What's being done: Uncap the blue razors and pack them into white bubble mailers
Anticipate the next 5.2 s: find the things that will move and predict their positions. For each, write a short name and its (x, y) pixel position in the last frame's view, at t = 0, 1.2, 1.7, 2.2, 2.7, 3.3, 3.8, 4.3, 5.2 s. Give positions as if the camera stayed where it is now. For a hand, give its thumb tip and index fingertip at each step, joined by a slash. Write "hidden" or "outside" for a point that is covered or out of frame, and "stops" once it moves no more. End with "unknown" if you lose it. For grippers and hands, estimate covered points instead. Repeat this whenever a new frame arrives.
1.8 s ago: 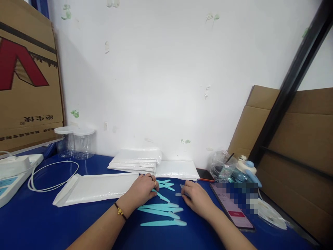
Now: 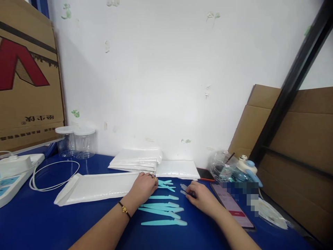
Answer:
left hand: (156, 185)/(155, 189) (161, 183)/(158, 188) (157, 186)/(160, 185) (158, 188)/(162, 187) (159, 193)/(159, 193) (164, 188)/(163, 187) (149, 177)/(150, 178) (145, 187)/(145, 187) (160, 184)/(160, 192)
right hand: (190, 195)/(188, 196) (187, 197)/(185, 199) (199, 188)/(196, 190) (199, 193)/(197, 195) (190, 188)/(190, 186) (185, 186)/(184, 189) (187, 186)/(188, 190) (185, 194)/(186, 194) (183, 190)/(178, 191)

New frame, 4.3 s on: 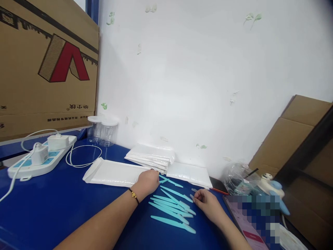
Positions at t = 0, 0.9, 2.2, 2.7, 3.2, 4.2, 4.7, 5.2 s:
left hand: (157, 182)/(157, 183) (172, 182)/(172, 190) (167, 185)/(166, 188) (169, 186)/(168, 190) (173, 189)/(171, 195) (175, 191)/(174, 196) (173, 227)/(176, 196) (173, 212)/(174, 205)
right hand: (195, 199)/(196, 199) (195, 194)/(190, 193) (195, 194)/(189, 195) (192, 194)/(188, 197) (189, 196)/(185, 198) (189, 197)/(185, 200) (181, 230)/(179, 194) (186, 213)/(179, 206)

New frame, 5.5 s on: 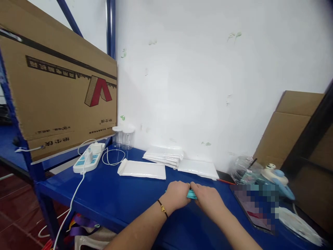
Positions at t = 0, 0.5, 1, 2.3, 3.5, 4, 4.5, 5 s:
white bubble mailer: (142, 169) (142, 169) (142, 169) (174, 169) (191, 183) (194, 181) (192, 181) (192, 177)
bunch of blue razors: (191, 194) (200, 203) (206, 231) (285, 243) (202, 183) hidden hidden hidden
left hand: (188, 197)/(187, 192) (206, 216)/(203, 218) outside (166, 157)/(171, 160) (189, 176)/(195, 175) (187, 175)/(193, 173) (185, 173)/(195, 171) (178, 171)/(185, 175)
right hand: (201, 196)/(193, 189) (202, 192)/(193, 172) (199, 222)/(196, 231) (261, 214)/(250, 217) (193, 174)/(196, 167) (194, 185)/(193, 167) (199, 181)/(198, 176) (215, 166)/(214, 165)

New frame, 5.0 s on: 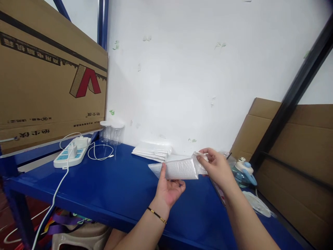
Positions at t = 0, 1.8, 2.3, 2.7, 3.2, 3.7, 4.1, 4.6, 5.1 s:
white bubble mailer: (178, 169) hidden (185, 160) stops
white bubble mailer: (153, 147) (153, 147) (153, 147) (160, 141) (169, 164) (171, 166) (180, 156) (146, 142) (133, 170)
bunch of blue razors: hidden hidden hidden hidden hidden hidden (188, 181) (187, 181) (176, 188)
left hand: (166, 164)/(172, 167) (158, 186)/(157, 178) unknown

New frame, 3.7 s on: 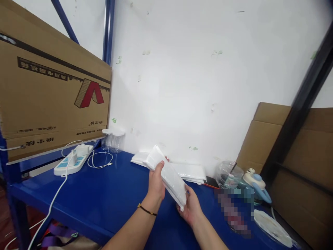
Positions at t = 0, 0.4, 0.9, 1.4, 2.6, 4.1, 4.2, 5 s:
white bubble mailer: (168, 176) (176, 166) (141, 150) (129, 179) (127, 178) stops
bunch of blue razors: hidden (189, 194) (187, 194) (175, 201) (179, 196) stops
left hand: (164, 161)/(164, 157) (176, 151)/(175, 148) (147, 142)/(146, 137) (157, 191)/(155, 173) (172, 183)/(172, 185) (167, 183)/(169, 183) (169, 184)/(171, 183) (173, 184)/(174, 187)
right hand: (182, 185)/(177, 186) (188, 183)/(186, 188) (200, 183)/(200, 191) (187, 189)/(187, 196) (194, 187)/(194, 191) (196, 189)/(195, 191) (196, 188)/(193, 190) (191, 190)/(191, 192)

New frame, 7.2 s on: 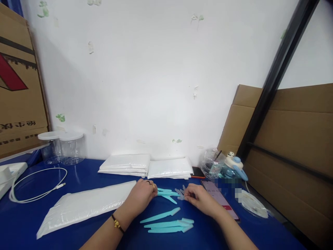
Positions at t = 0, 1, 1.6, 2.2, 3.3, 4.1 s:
left hand: (155, 193)/(155, 198) (157, 194)/(158, 196) (167, 219)/(165, 216) (158, 196)/(157, 190) (167, 232)/(166, 218) (159, 207)/(159, 206)
right hand: (186, 197)/(186, 201) (186, 196)/(186, 199) (182, 222)/(183, 219) (188, 206)/(188, 205) (189, 227)/(190, 222) (193, 201)/(194, 204)

